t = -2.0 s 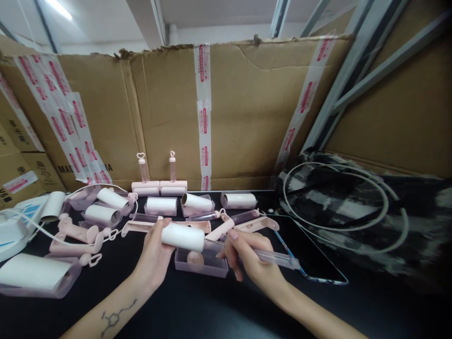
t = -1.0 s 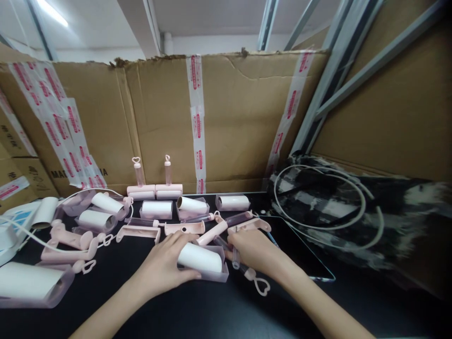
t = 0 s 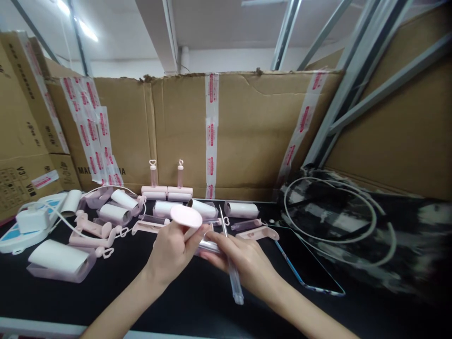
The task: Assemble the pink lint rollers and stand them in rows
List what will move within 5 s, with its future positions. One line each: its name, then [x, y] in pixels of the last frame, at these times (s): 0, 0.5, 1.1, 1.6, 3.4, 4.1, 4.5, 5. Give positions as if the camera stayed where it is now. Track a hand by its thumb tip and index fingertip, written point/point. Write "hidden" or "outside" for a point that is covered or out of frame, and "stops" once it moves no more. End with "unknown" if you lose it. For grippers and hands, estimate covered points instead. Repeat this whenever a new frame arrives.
clear-handled screwdriver: [233, 273] [241, 239] [221, 200] [227, 188] hidden hidden [216, 296] [237, 254]
pink roller frame: [185, 226] [197, 202] [183, 179] [199, 193] hidden hidden outside [199, 283]
purple handle with heart loop: [210, 245] [221, 220] [207, 195] [219, 190] hidden hidden [190, 276] [211, 265]
left hand: [204, 224]/[199, 225] [214, 209]/[211, 211] [196, 172]/[194, 175] [212, 193]/[203, 192] unknown
right hand: [206, 248]/[206, 233] [218, 227]/[219, 215] [203, 197]/[211, 195] [200, 209]/[212, 211] unknown

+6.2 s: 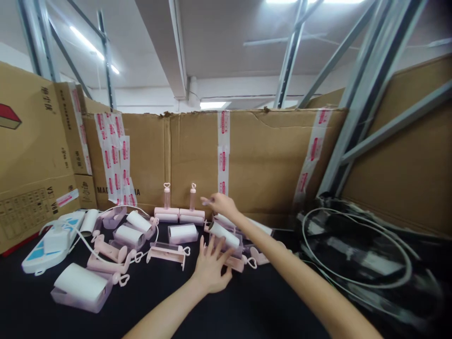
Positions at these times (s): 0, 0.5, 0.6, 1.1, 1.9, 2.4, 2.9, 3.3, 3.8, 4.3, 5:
clear-handled screwdriver: [207, 202] [195, 202] [202, 193] [198, 200] [326, 275] [264, 329] outside outside outside [279, 336] [265, 264]
pink roller frame: [192, 215] [192, 215] [192, 215] [194, 210] [246, 240] [193, 279] [215, 320] [212, 324] [221, 291] [246, 287] [251, 265]
purple handle with heart loop: [193, 198] [193, 198] [196, 200] [198, 192] [305, 244] [230, 323] [229, 335] outside [268, 309] [295, 292] [288, 285]
white lint roll: hidden hidden hidden hidden [238, 250] [183, 276] [201, 318] [197, 326] [206, 293] [231, 286] [204, 252]
left hand: [234, 269]/[236, 249] [235, 269]/[236, 252] [226, 263]/[232, 248] [190, 242]/[193, 229] [215, 303]/[211, 259] [198, 243]/[203, 255] [220, 268]/[217, 284] [221, 278]/[220, 288] [219, 266]/[215, 265] [221, 239]/[227, 240] [212, 254]/[209, 243]
right hand: [208, 203]/[212, 203] [197, 199]/[200, 195] [201, 193]/[204, 189] [195, 195]/[199, 192] [299, 237]/[292, 237] [245, 304]/[226, 295] outside [235, 330]/outside [225, 308]/[231, 321] [250, 282]/[256, 298] [249, 247]/[249, 254]

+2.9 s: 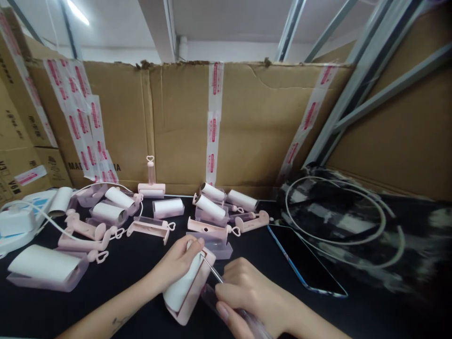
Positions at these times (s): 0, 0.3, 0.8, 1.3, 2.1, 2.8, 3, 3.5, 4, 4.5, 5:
clear-handled screwdriver: [237, 301] [242, 312] [229, 310] [262, 296] [249, 230] [266, 270] [264, 272] [259, 274] [271, 259] [235, 256] [248, 236]
pink roller frame: [196, 285] [193, 290] [204, 258] [231, 253] [236, 231] [242, 222] [242, 222] [242, 222] [242, 222] [242, 222] hidden
purple handle with heart loop: [210, 299] [213, 313] [252, 272] [283, 254] [276, 247] [270, 241] stops
white lint roll: [182, 285] [179, 288] [198, 260] [238, 262] [196, 224] [191, 238] [190, 238] [184, 237] [208, 233] [209, 235] [230, 220]
round pink end cap: hidden hidden hidden hidden [180, 269] [180, 269] [180, 269] [180, 269] [179, 267] [178, 266] [207, 231]
round pink end cap: hidden hidden hidden hidden [192, 223] [204, 238] [203, 238] [205, 232] [208, 239] [211, 246] [214, 254]
left hand: [204, 236]/[200, 252] [205, 245]/[203, 255] [202, 234]/[198, 234] [206, 207]/[212, 208] [197, 223]/[194, 213] [206, 238]/[203, 229] [205, 238]/[201, 229] [205, 246]/[199, 229] [223, 257]/[225, 225] [175, 275]/[179, 265] [201, 238]/[203, 236]
right hand: [220, 303]/[234, 318] [217, 293]/[230, 308] [207, 275]/[213, 285] [234, 248]/[240, 262] [235, 215]/[234, 221] [228, 249]/[237, 270] [226, 250]/[238, 270] [224, 247]/[240, 270] [237, 226]/[244, 245] [212, 244]/[220, 231] [218, 227]/[220, 215]

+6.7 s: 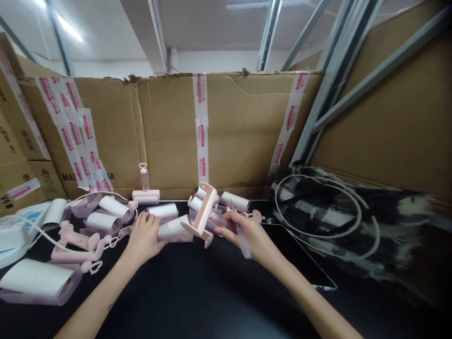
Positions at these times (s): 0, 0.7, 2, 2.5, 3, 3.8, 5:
clear-handled screwdriver: [242, 240] [221, 277] [188, 318] [181, 337] [196, 263] [168, 214] [236, 236]
pink roller frame: [203, 213] [180, 229] outside hidden [137, 303] [145, 251] [144, 222]
purple handle with heart loop: [225, 222] [203, 249] hidden hidden [175, 257] hidden hidden
white lint roll: [174, 229] [166, 239] [166, 239] [166, 239] [166, 239] [152, 210] [171, 203]
translucent purple roller cover: [177, 237] hidden [174, 252] [174, 252] hidden hidden hidden
pink lint roller frame with heart handle: [145, 189] [145, 189] [145, 189] [145, 189] [145, 189] [145, 189] [215, 230]
left hand: [164, 239]/[165, 219] [187, 238]/[183, 232] [157, 273]/[157, 310] [149, 291]/[143, 329] unknown
right hand: [218, 227]/[224, 226] [197, 255]/[197, 241] [167, 289]/[172, 289] [159, 306]/[163, 299] [193, 267]/[178, 250] [158, 211]/[158, 207] [208, 219]/[215, 219]

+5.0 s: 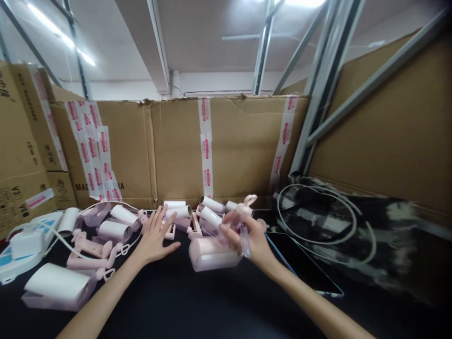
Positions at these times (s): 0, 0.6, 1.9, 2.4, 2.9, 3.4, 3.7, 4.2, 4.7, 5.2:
clear-handled screwdriver: [245, 240] [291, 235] [218, 287] [211, 277] [235, 306] [256, 232] [256, 236] [259, 289] [255, 301] [267, 295]
pink lint roller frame with heart handle: [225, 235] [252, 218] [198, 285] [198, 281] [213, 269] [240, 223] [232, 224] [248, 238] stops
white lint roll: [215, 258] hidden [187, 278] [185, 277] [194, 273] [182, 226] [182, 241] [184, 250] stops
translucent purple roller cover: [214, 261] [211, 259] [217, 248] stops
left hand: [181, 246]/[177, 214] [202, 286]/[192, 238] [203, 278]/[202, 257] [200, 255]/[199, 254] [197, 233]/[199, 236] [189, 225]/[184, 216] [196, 244]/[193, 231] [202, 252]/[202, 235] [202, 257]/[205, 242] [207, 257]/[207, 235]
right hand: [219, 224]/[225, 225] [260, 209]/[259, 209] [225, 317]/[234, 321] [207, 291]/[215, 305] [211, 272]/[218, 281] [242, 213]/[242, 222] [235, 217]/[237, 233] [221, 267]/[235, 281] [220, 275]/[234, 289] [227, 273]/[244, 286]

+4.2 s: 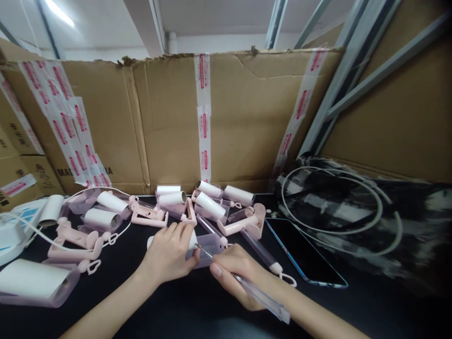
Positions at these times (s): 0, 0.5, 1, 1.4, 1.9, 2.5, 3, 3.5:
clear-handled screwdriver: [258, 295] [252, 306] [268, 304] [267, 302] [256, 303] [269, 276] [254, 274] [270, 268]
white lint roll: [173, 242] [172, 244] [174, 244] [175, 244] [174, 246] [177, 225] [181, 236] [182, 236]
left hand: [193, 244]/[194, 225] [193, 250]/[197, 232] [199, 250]/[200, 225] [198, 252]/[201, 228] [194, 252]/[200, 228] [166, 207]/[166, 207] [172, 218]/[171, 219] [170, 217]/[170, 217]
right hand: [212, 266]/[229, 282] [212, 274]/[228, 290] [220, 275]/[239, 289] [218, 275]/[237, 291] [212, 271]/[231, 287] [225, 247]/[240, 283] [213, 247]/[225, 279] [226, 239]/[243, 275]

